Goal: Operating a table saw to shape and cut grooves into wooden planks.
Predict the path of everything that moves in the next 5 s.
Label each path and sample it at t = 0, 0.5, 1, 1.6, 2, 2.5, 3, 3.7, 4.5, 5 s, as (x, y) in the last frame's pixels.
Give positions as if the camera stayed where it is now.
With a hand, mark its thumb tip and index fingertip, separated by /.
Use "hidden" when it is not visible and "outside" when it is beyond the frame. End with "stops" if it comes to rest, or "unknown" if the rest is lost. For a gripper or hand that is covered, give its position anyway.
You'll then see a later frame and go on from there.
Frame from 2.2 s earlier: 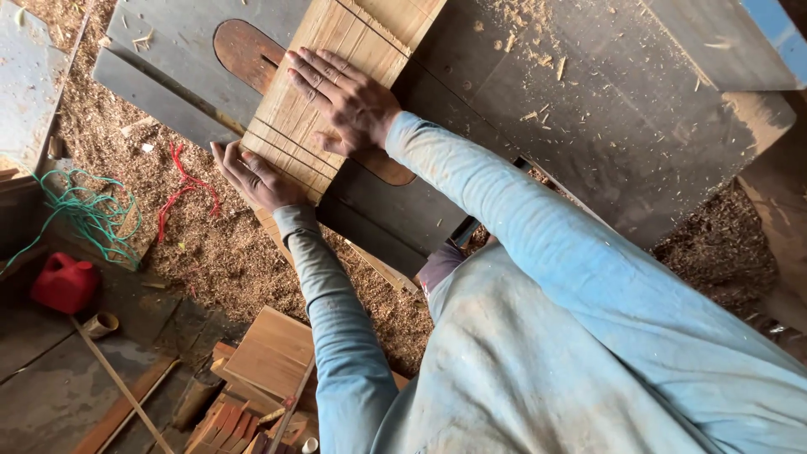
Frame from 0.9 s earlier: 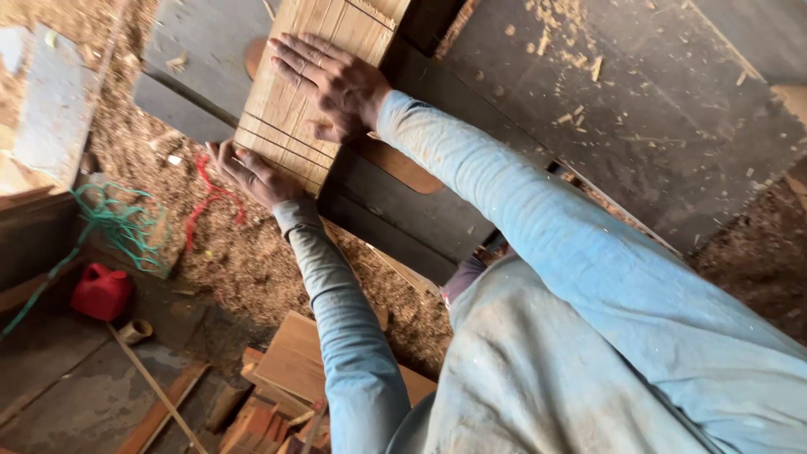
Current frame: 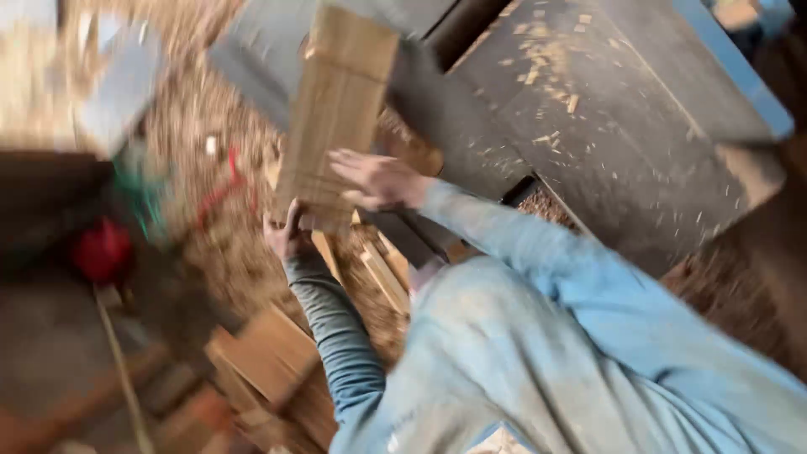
grooved wooden plank with pencil lines: (335, 116) (399, 178) (407, 178) (394, 166) (375, 166) (307, 194) (378, 151) (377, 107) (370, 85) (365, 82)
left hand: (294, 201)/(285, 198) (374, 272)/(371, 271) (352, 278)/(349, 253) (424, 186)/(373, 151) (421, 167)/(360, 111) (380, 226)/(252, 212) (286, 202)/(296, 192) (292, 138)/(310, 160) (284, 125)/(291, 140) (278, 121)/(299, 144)
right hand: (357, 192)/(345, 157) (496, 239)/(487, 228) (484, 221)/(476, 211) (478, 208)/(470, 194) (481, 234)/(471, 193) (399, 252)/(388, 196) (384, 164)/(357, 164) (348, 130)/(348, 82) (342, 115)/(334, 63) (339, 110)/(333, 56)

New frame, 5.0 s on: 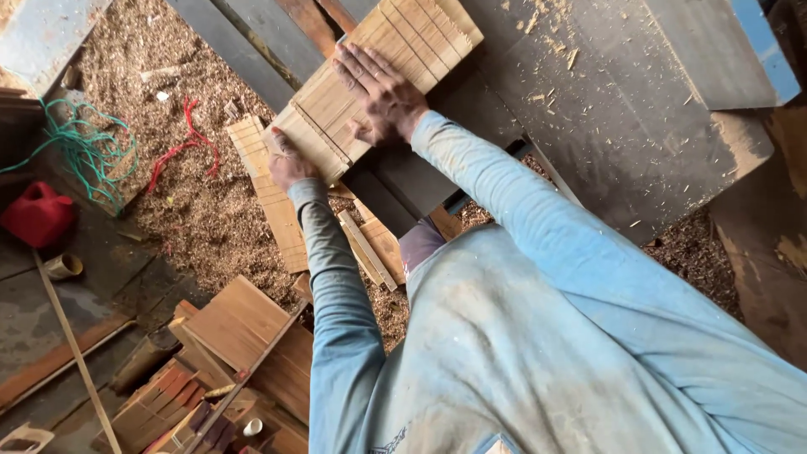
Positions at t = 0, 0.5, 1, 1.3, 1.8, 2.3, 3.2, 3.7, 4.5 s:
grooved wooden plank with pencil lines: (373, 83) (371, 79) (374, 79) (370, 79) (366, 78) (374, 68) (360, 33) (376, 48) (399, 108)
left hand: (273, 130)/(296, 152) (272, 128)/(295, 154) (269, 126)/(292, 155) (267, 125)/(292, 155) (268, 124)/(291, 154) (264, 119)/(286, 145) (269, 106)/(294, 127) (287, 122)/(289, 140) (310, 155)/(308, 177)
right hand: (348, 119)/(339, 57) (349, 113)/(335, 51) (347, 110)/(337, 48) (346, 110)/(335, 47) (349, 102)/(335, 47) (356, 84)/(336, 36) (354, 68)/(324, 6) (325, 81)/(375, 69) (388, 127)/(381, 84)

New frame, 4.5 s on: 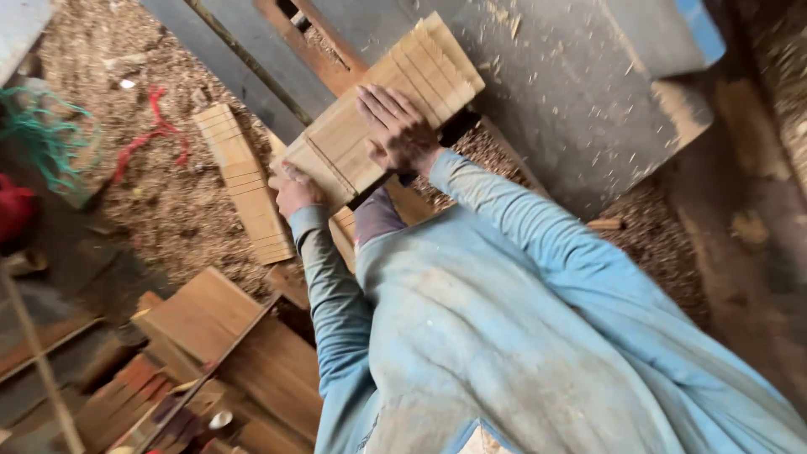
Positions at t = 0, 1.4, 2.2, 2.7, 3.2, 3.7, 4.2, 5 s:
grooved wooden plank with pencil lines: (378, 116) (368, 111) (378, 99) (377, 97) (380, 88) (375, 82) stops
left hand: (285, 161)/(282, 182) (281, 155)/(289, 151) (281, 146)/(294, 146) (278, 143)/(296, 151) (273, 134)/(289, 141) (270, 133)/(291, 145) (266, 128)/(276, 131) (265, 121)/(287, 123)
right hand: (368, 139)/(361, 96) (365, 120)/(353, 84) (348, 148)/(342, 84) (351, 131)/(342, 78) (353, 125)/(343, 68) (349, 119)/(339, 61) (349, 113)/(338, 56) (349, 107)/(339, 49)

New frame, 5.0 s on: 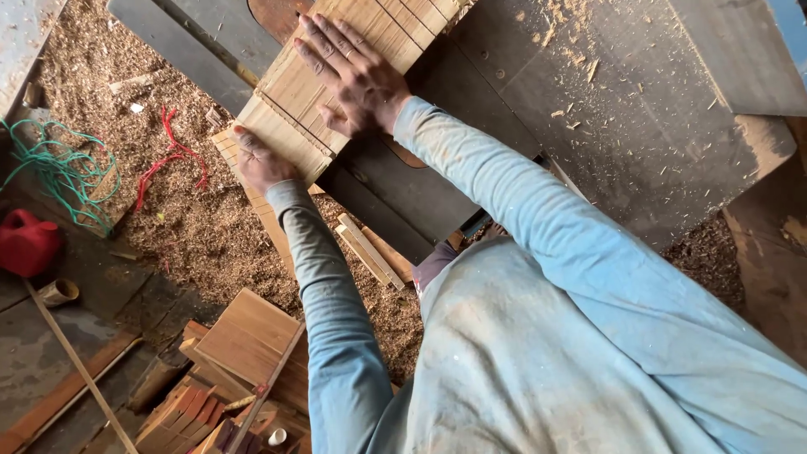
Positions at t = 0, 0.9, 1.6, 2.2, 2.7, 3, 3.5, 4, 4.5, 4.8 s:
grooved wooden plank with pencil lines: (353, 71) (350, 62) (335, 69) (316, 38) (324, 83) (378, 155) (371, 115) (365, 101) (357, 83) (358, 77)
left hand: (235, 129)/(265, 130) (231, 123)/(241, 120) (224, 126)/(251, 131) (232, 140)/(266, 137) (225, 193)/(250, 183) (277, 229)/(292, 217) (270, 179)/(288, 189) (266, 155)/(282, 170) (248, 147)/(268, 156) (245, 141)/(261, 143)
right hand: (323, 102)/(300, 37) (317, 95)/(301, 29) (309, 95)/(291, 29) (306, 96)/(273, 33) (306, 165)/(270, 94) (353, 212)/(340, 155) (352, 162)/(341, 95) (349, 131)/(329, 66) (331, 111)/(311, 41) (336, 103)/(313, 32)

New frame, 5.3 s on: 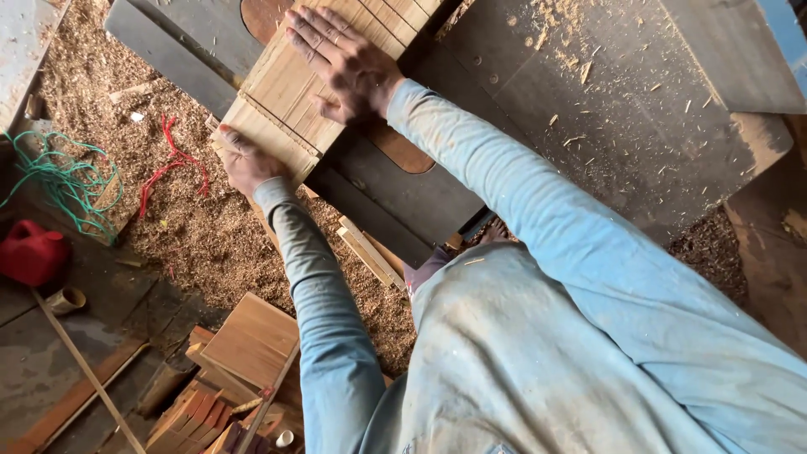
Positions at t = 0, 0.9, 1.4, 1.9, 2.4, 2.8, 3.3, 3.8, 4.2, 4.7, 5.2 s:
grooved wooden plank with pencil lines: (335, 68) (327, 61) (312, 44) (324, 80) (355, 97) (320, 70) (285, 53) (285, 64) (309, 75) (316, 66) (321, 65)
left hand: (219, 127)/(247, 142) (216, 124)/(245, 134) (238, 143)/(280, 156) (236, 175)/(255, 172) (274, 155)/(253, 165) (254, 137)/(230, 126) (230, 121)/(214, 113) (230, 123)/(215, 116) (231, 127)/(221, 124) (236, 120)/(228, 118) (234, 117)/(227, 117)
right hand: (313, 92)/(293, 23) (310, 88)/(289, 13) (310, 83)/(262, 12) (313, 129)/(277, 65) (339, 122)/(326, 71) (311, 96)/(303, 49) (294, 76)/(288, 39) (270, 88)/(266, 26) (285, 105)/(275, 33) (296, 99)/(270, 48) (288, 105)/(274, 43)

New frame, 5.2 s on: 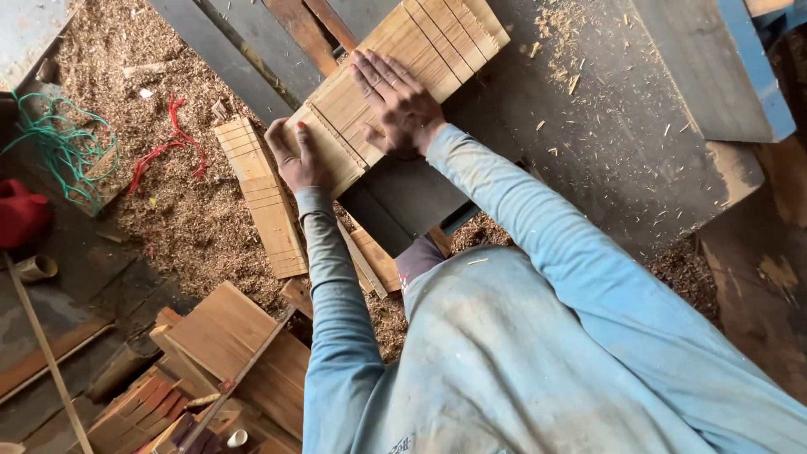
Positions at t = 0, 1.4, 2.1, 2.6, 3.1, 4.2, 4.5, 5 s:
grooved wooden plank with pencil lines: (393, 88) (393, 85) (391, 74) (393, 67) (380, 47) (382, 165) (424, 190) (426, 166)
left hand: (300, 123)/(291, 122) (294, 113)/(284, 109) (294, 109)/(285, 106) (296, 108)/(284, 106) (304, 114)/(283, 112) (348, 281)/(327, 270) (334, 262)/(335, 264) (337, 233)/(332, 224)
right hand: (359, 120)/(358, 62) (362, 112)/(357, 49) (358, 106)/(355, 41) (362, 102)/(357, 36) (362, 92)/(338, 20) (476, 264)/(457, 240) (527, 233)/(521, 219) (532, 212)/(524, 201)

